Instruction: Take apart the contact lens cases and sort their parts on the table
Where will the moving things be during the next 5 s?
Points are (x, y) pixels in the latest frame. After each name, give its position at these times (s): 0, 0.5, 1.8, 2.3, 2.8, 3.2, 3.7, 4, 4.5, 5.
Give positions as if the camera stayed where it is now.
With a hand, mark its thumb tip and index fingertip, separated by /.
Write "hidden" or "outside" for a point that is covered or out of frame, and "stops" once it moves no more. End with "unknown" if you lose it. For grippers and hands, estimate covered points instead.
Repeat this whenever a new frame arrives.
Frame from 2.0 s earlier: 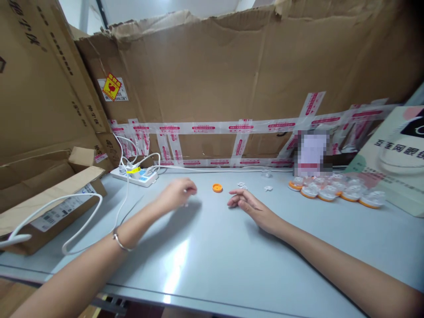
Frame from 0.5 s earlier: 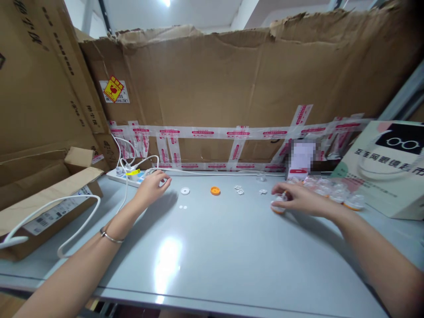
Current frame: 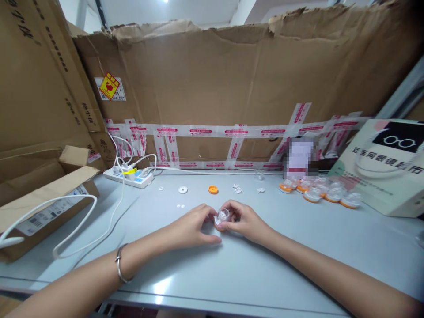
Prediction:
clear lens case lid: (223, 215) (224, 215) (252, 173) (252, 175) stops
white lens basket holder: hidden hidden (223, 219) (223, 219) (222, 216) (220, 219) (223, 210) (227, 204) (221, 207) (222, 207)
left hand: (219, 243)/(219, 221) (231, 233)/(221, 222) (227, 236)/(227, 226) (226, 235)/(227, 223) (229, 241)/(227, 227) (225, 232)/(221, 210) (223, 228)/(222, 215) (226, 227)/(223, 205) (223, 213)/(227, 204) (217, 212)/(227, 201)
right hand: (217, 228)/(222, 217) (217, 227)/(227, 217) (249, 176)/(249, 171) (236, 180)/(235, 177) (220, 223)/(220, 215) (219, 221)/(218, 223) (221, 215)/(216, 215) (226, 207)/(232, 202) (225, 210)/(224, 213) (225, 206)/(218, 202)

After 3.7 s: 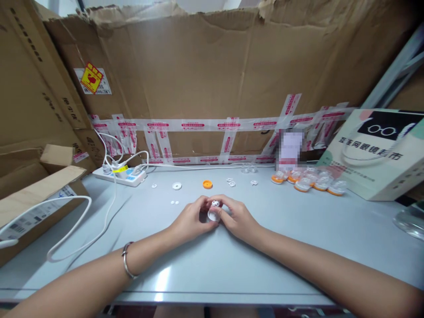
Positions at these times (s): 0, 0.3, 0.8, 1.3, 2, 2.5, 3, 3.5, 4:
white lens basket holder: (216, 204) (220, 198) (214, 201) (214, 200) (217, 206) (217, 208) (202, 192) (209, 196) (212, 199)
left hand: (217, 222)/(215, 209) (219, 221)/(216, 199) (216, 207)/(219, 198) (210, 205)/(220, 195) (212, 210)/(219, 205) (212, 211)/(218, 205) (204, 194)/(206, 193) (208, 196)/(207, 194) (212, 207)/(216, 197)
right hand: (214, 209)/(209, 209) (218, 201)/(224, 195) (217, 204)/(217, 206) (217, 200)/(211, 196) (217, 200)/(214, 204) (215, 201)/(219, 203) (234, 182)/(235, 183) (211, 199)/(208, 193) (210, 205)/(216, 200)

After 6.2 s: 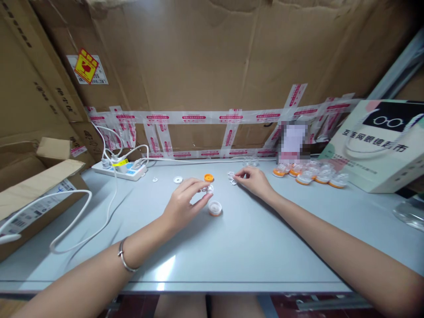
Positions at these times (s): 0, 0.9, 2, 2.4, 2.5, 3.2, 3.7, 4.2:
white lens basket holder: (210, 188) (243, 168) (258, 178) stops
white round inner disc: (215, 208) (215, 208) (215, 205) (217, 186) (215, 186) (212, 181) stops
left hand: (209, 194)/(212, 187) (215, 203)/(216, 185) (217, 217)/(214, 208) (214, 219)/(213, 209) (214, 219)/(213, 209) (217, 226)/(214, 205) (214, 215)/(215, 213) (211, 211)/(214, 216)
right hand: (234, 177)/(236, 179) (246, 168)/(248, 165) (214, 214)/(214, 205) (217, 191)/(216, 182) (214, 191)/(215, 181) (215, 207)/(213, 197) (215, 220)/(212, 210) (216, 221)/(213, 213)

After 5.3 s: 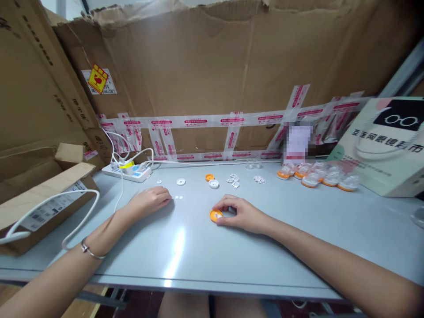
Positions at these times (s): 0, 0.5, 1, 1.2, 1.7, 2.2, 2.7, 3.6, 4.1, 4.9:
tiny white gear: hidden hidden hidden hidden (195, 188) (175, 199) stops
left hand: (168, 199)/(169, 202) (208, 210)/(211, 211) (218, 217)/(215, 219) (219, 217)/(214, 218) (196, 190)/(197, 193) (176, 199)/(176, 201) (217, 213)/(211, 215) (216, 214)/(213, 215) (216, 210)/(212, 213) (153, 195)/(152, 197)
right hand: (217, 222)/(212, 212) (217, 222)/(212, 213) (217, 224)/(220, 220) (217, 223)/(220, 220) (217, 224)/(213, 214) (216, 224)/(212, 214) (215, 224)/(213, 215) (215, 220)/(214, 213) (215, 218)/(213, 213) (216, 219)/(212, 209)

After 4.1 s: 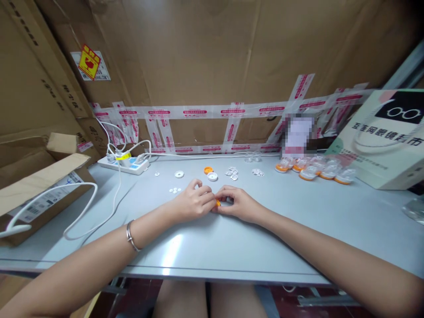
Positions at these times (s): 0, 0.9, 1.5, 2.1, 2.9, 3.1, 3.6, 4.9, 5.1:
orange lens case base: (217, 205) (213, 203) (214, 204) (214, 203) (196, 178) (165, 175) (174, 174) stops
white drive gear: hidden (214, 203) (214, 204) (215, 203) (218, 205) (218, 205) (218, 205) (201, 187) (152, 170)
orange lens case base: (282, 168) (282, 168) (282, 168) (282, 168) (282, 168) (282, 168) (282, 168) (282, 168) (282, 177)
clear lens case lid: (284, 163) (284, 163) (284, 163) (284, 163) (284, 163) (284, 163) (284, 163) (285, 163) (284, 171)
left hand: (215, 202)/(211, 205) (150, 187)/(150, 189) (197, 208)/(198, 196) (216, 209)/(215, 202) (198, 182)/(197, 179) (171, 175)/(168, 174) (174, 176)/(173, 175) (197, 186)/(200, 188) (154, 170)/(155, 172)
right hand: (213, 209)/(212, 205) (215, 210)/(211, 201) (215, 201)/(212, 192) (219, 191)/(215, 188) (220, 188)/(216, 187) (221, 187)/(217, 186) (286, 141)/(281, 140) (279, 164)/(281, 161) (280, 174)/(281, 172)

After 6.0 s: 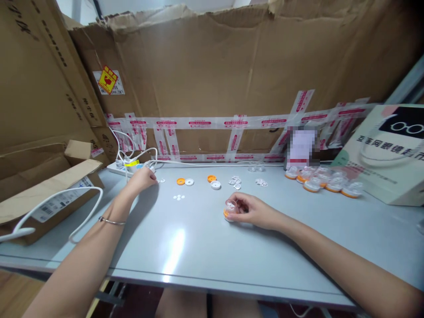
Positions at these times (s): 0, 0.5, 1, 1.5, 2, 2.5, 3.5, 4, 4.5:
orange lens case base: (229, 214) (218, 210) (215, 212) stops
clear lens case lid: (231, 207) (220, 204) (219, 202) (253, 154) (246, 165) stops
white lens basket holder: hidden hidden hidden (215, 205) (214, 204) (214, 205) (214, 208) (215, 201) (218, 194)
left hand: (156, 181)/(155, 183) (224, 226)/(218, 208) (221, 221)/(218, 213) (217, 221)/(218, 210) (217, 221)/(217, 209) (215, 222)/(218, 208) (218, 225)/(218, 204) (218, 226)/(217, 208) (216, 198)/(221, 187)
right hand: (228, 218)/(232, 210) (215, 215)/(224, 209) (216, 209)/(215, 205) (248, 157)/(253, 148) (241, 168)/(242, 162) (232, 171)/(231, 166) (213, 213)/(213, 213) (210, 210)/(215, 205) (220, 195)/(215, 203)

